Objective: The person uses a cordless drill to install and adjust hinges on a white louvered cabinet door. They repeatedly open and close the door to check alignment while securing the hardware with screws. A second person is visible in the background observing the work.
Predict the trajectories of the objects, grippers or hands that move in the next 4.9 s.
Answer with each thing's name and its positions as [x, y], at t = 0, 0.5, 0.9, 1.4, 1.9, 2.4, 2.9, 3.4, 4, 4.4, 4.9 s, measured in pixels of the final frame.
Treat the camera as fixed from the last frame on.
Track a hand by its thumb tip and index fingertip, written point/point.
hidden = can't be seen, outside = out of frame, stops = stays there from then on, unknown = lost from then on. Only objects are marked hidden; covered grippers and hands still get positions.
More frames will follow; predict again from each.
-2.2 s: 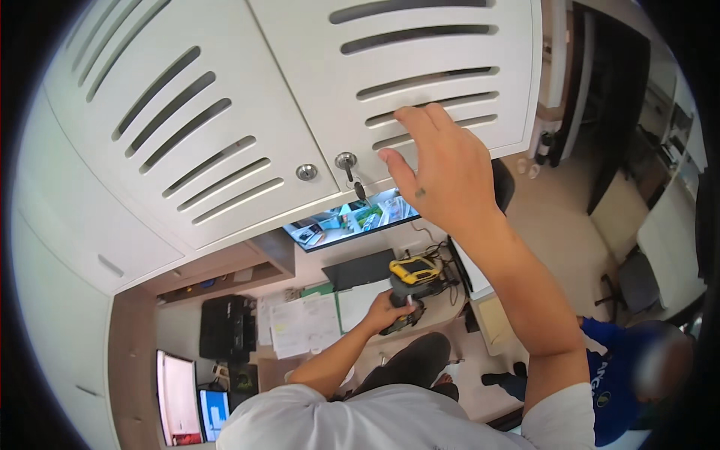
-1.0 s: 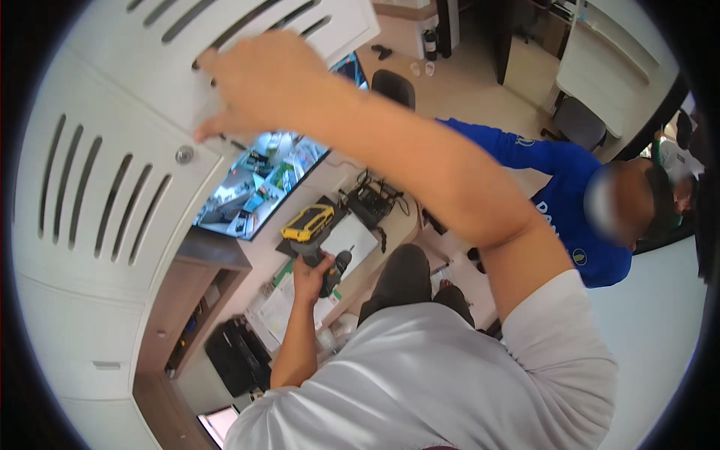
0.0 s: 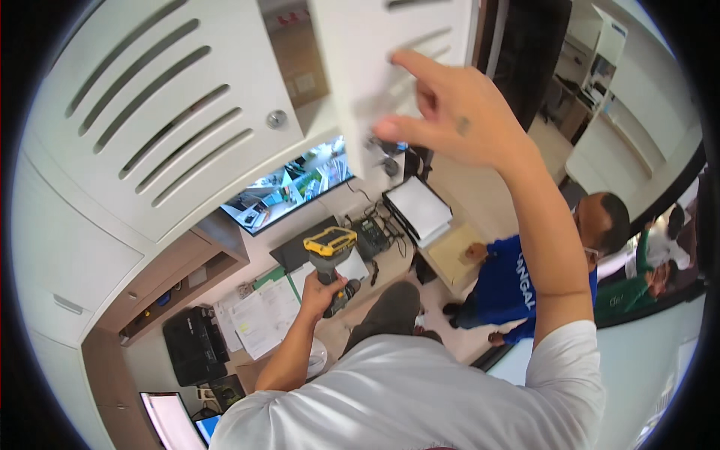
yellow and gray cordless drill: [331, 261] [333, 262] [332, 262] [335, 258] [344, 256] [347, 253] [347, 262] [377, 252] [305, 257] [354, 226] [395, 200]
white louvered cabinet door with key: [399, 45] [499, 18] [428, 25] [520, 23] [539, 24] [542, 35] stops
white louvered cabinet door: [152, 96] [152, 96] [152, 96] [152, 96] [152, 96] [152, 96] [138, 118] [68, 274] [67, 300] stops
left hand: [346, 281]/[338, 278] [347, 282]/[339, 279] [346, 282]/[339, 278] [350, 279]/[342, 275] [353, 277]/[346, 274] [355, 277]/[348, 272] [359, 287]/[351, 282] [393, 277]/[385, 273] [352, 270]/[338, 266] [311, 223]/[335, 210] [405, 270]/[357, 232]
right hand: [380, 141]/[402, 67] [579, 177]/[492, 81] [437, 200]/[434, 85] [587, 165]/[532, 84] [618, 95]/[597, 77] [376, 186]/[392, 97] [255, 157]/[264, 127] [219, 428]/[185, 397] [390, 349]/[372, 302] [437, 198]/[390, 157] [399, 113]/[375, 120]

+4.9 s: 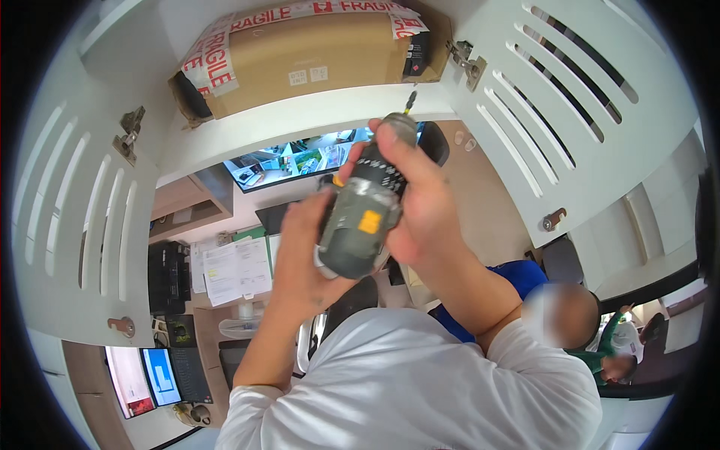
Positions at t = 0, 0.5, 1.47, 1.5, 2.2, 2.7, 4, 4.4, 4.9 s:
yellow and gray cordless drill: [366, 202] [334, 220] [288, 123] [270, 102] [311, 27] [357, 15] [346, 31] [405, 111] [393, 97]
left hand: [361, 265]/[328, 219] [335, 231]/[347, 210] [322, 140]/[314, 125] [315, 128]/[305, 117] [335, 53]/[326, 44] [376, 34]/[371, 20] [361, 37]/[369, 18] [400, 101]/[390, 96] [402, 87]/[380, 97]
right hand: [387, 130]/[369, 129] [428, 267]/[389, 208] [433, 91]/[429, 87] [427, 78]/[426, 76] [422, 87]/[424, 80] [448, 61]/[444, 56] [353, 99]/[370, 67] [378, 120]/[387, 95] [367, 93]/[373, 75]

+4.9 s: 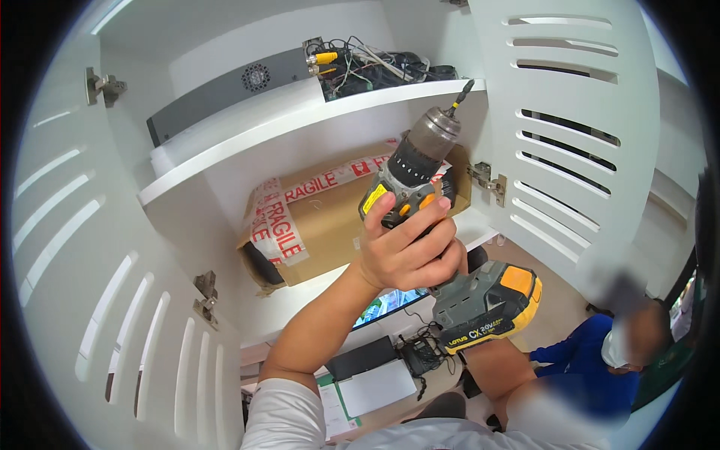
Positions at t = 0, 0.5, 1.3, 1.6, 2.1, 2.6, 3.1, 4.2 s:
yellow and gray cordless drill: [444, 242] [457, 255] [400, 154] [406, 157] [449, 152] [453, 148] [446, 150] [457, 154]
left hand: [456, 236]/[444, 252] [434, 232]/[435, 217] [410, 193]/[408, 180] [410, 192]/[412, 178] [441, 194]/[435, 171] [444, 184]/[444, 166] [445, 174]/[447, 162] [455, 180]/[450, 143]
right hand: [417, 241]/[416, 223] [469, 186]/[461, 177] [473, 154]/[466, 149] [468, 157]/[462, 152] [477, 162]/[467, 160] [472, 163]/[465, 161] [475, 164]/[465, 160] [456, 225]/[461, 212]

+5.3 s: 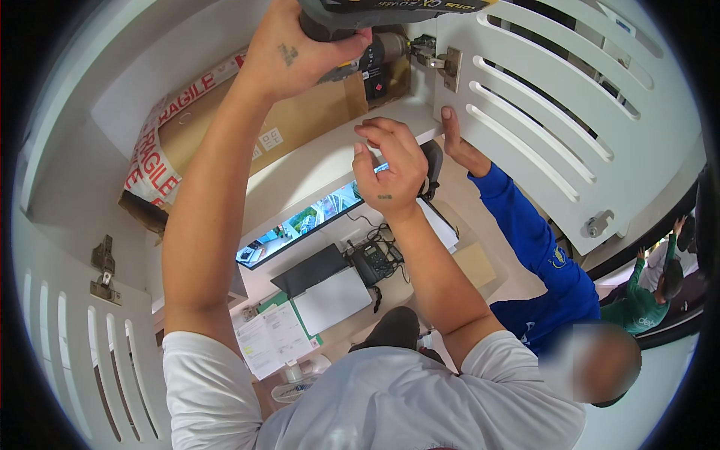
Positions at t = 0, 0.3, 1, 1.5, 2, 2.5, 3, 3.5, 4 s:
yellow and gray cordless drill: [360, 22] [361, 23] [352, 22] [340, 59] hidden hidden hidden [146, 170] [156, 211]
left hand: [369, 42]/outside [367, 40]/outside [369, 41]/[357, 30] [365, 40]/[355, 28] [343, 73]/[336, 58] [352, 75]/[342, 58] unknown
right hand: [362, 147]/[362, 132] [366, 149]/[363, 132] [367, 154]/[361, 138] [368, 163]/[365, 149] [386, 167]/[375, 152] [382, 166]/[375, 151] [381, 152]/[372, 144] [382, 173]/[381, 149] [384, 188]/[383, 158]

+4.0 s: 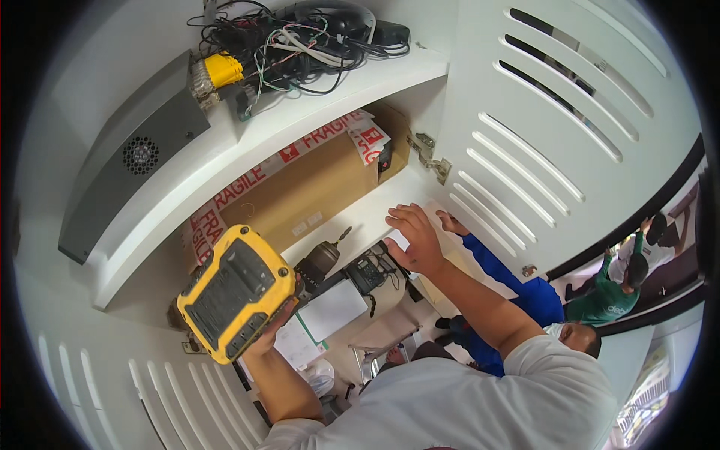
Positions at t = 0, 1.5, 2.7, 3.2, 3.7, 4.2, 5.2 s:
yellow and gray cordless drill: [248, 288] [313, 259] [170, 214] [121, 39] outside outside outside
left hand: [287, 301]/[274, 285] [341, 281]/[312, 253] [248, 269]/[227, 240] [187, 11]/[171, 10] outside outside outside
right hand: [391, 241]/[390, 222] [416, 40]/[417, 43] [381, 10]/[380, 7] [422, 12]/[413, 8] outside outside outside

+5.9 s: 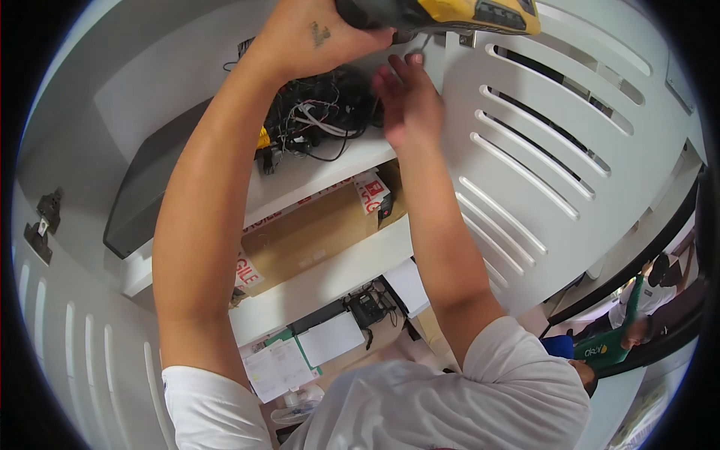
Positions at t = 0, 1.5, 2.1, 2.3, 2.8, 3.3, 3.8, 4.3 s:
yellow and gray cordless drill: [428, 16] [289, 40] [316, 23] [322, 21] [368, 10] [378, 16] [402, 15] [399, 22]
left hand: [402, 36]/[383, 11] [313, 38]/[304, 10] [338, 36]/[336, 10] [338, 39]/[336, 14] [369, 34]/[361, 6] [382, 30]/outside [386, 28]/[377, 3] [386, 29]/[381, 5]
right hand: [412, 58]/[403, 58] [423, 55]/[413, 54] [416, 38]/[408, 35] [416, 39]/[407, 36] [426, 33]/[419, 28] [430, 31]/[420, 22] [427, 36]/[420, 28] [380, 124]/[381, 113]

